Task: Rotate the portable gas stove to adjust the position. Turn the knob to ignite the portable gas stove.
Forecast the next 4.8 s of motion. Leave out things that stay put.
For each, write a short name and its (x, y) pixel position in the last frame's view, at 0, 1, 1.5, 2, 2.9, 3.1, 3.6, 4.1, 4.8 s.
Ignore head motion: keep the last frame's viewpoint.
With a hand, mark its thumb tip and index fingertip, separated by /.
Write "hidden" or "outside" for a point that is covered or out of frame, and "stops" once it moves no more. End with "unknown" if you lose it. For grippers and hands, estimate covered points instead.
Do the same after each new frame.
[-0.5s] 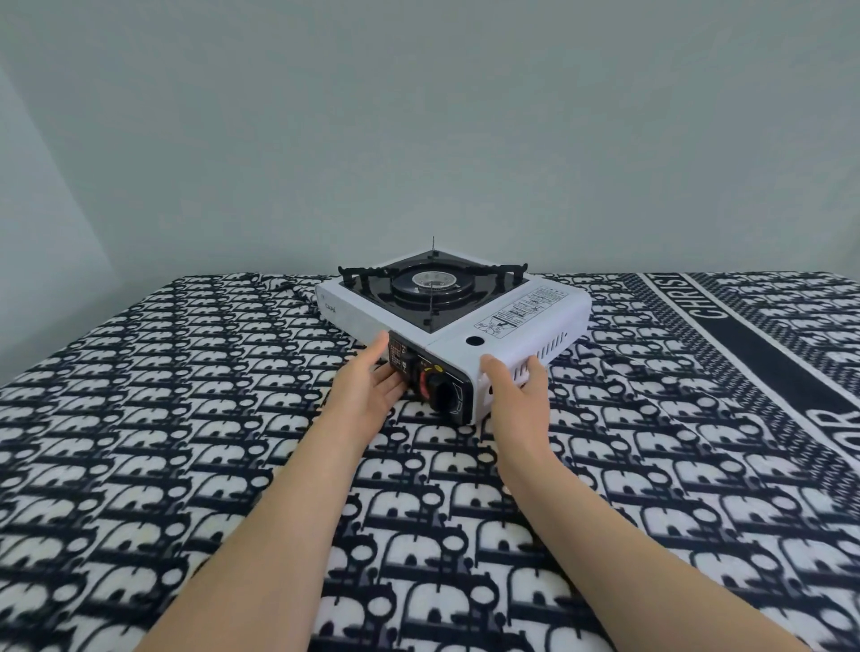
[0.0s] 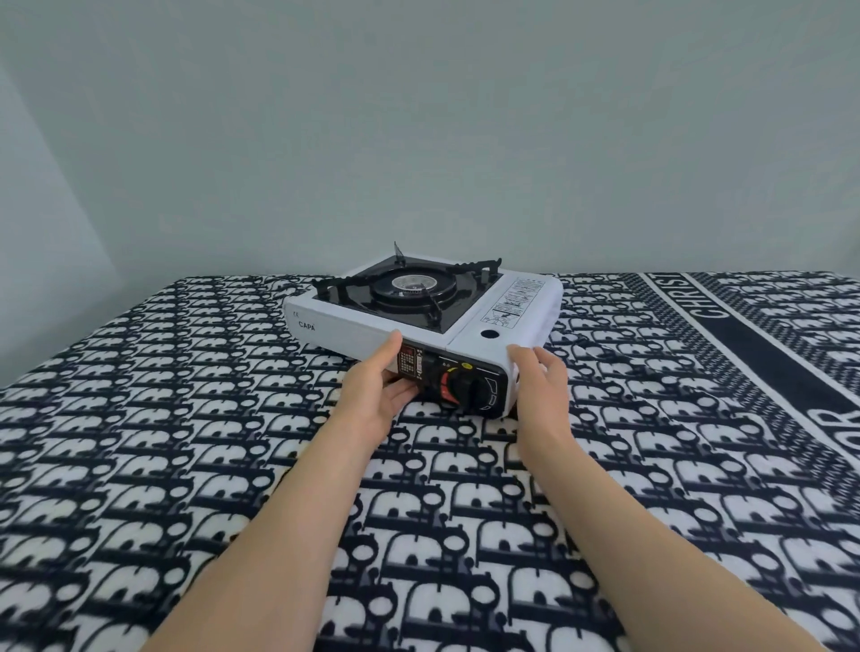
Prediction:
white portable gas stove: (425, 323) (391, 321) (390, 326) stops
left hand: (404, 335)/(404, 345) (405, 332)/(396, 346) (418, 337)/(406, 354) (421, 343)/(413, 356) (410, 366)/(398, 392) (398, 354)/(393, 343) (393, 361)/(397, 337) stops
right hand: (510, 349)/(526, 347) (497, 362)/(496, 329) (514, 350)/(508, 333) (520, 345)/(533, 349) (543, 352)/(545, 335) (546, 345)/(550, 322) (493, 361)/(488, 343) (479, 366)/(475, 354) (475, 380)/(479, 397)

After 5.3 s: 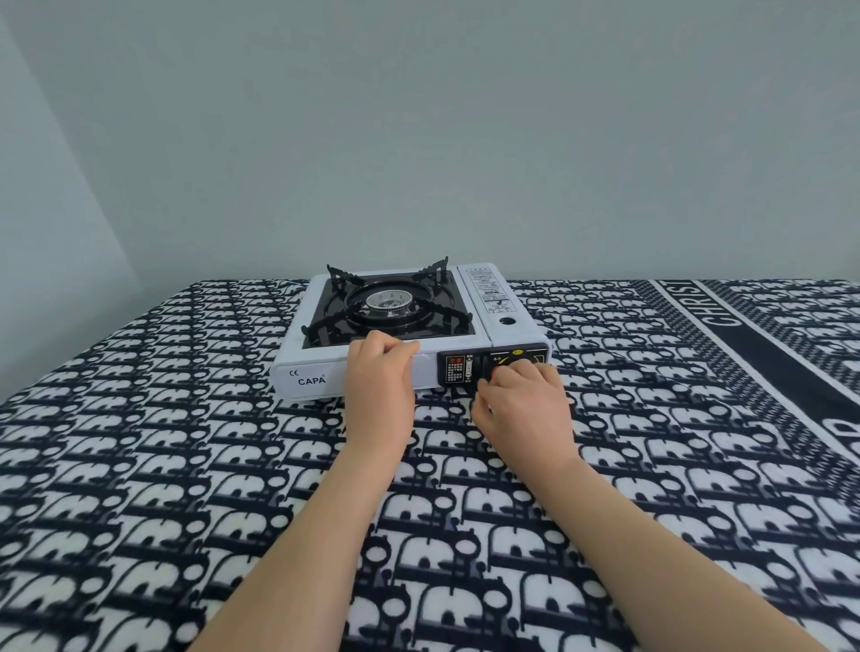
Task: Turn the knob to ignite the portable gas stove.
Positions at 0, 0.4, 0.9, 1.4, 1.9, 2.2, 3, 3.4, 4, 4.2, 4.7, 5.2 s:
right hand: (486, 387)/(495, 411) (487, 387)/(497, 412) (495, 411)/(499, 431) (490, 407)/(499, 432) (496, 389)/(494, 391) (513, 380)/(537, 376) (517, 382)/(527, 375) (526, 385)/(528, 375) (544, 403)/(522, 387) (544, 404)/(522, 391) (538, 400)/(527, 406) (525, 394)/(521, 405)

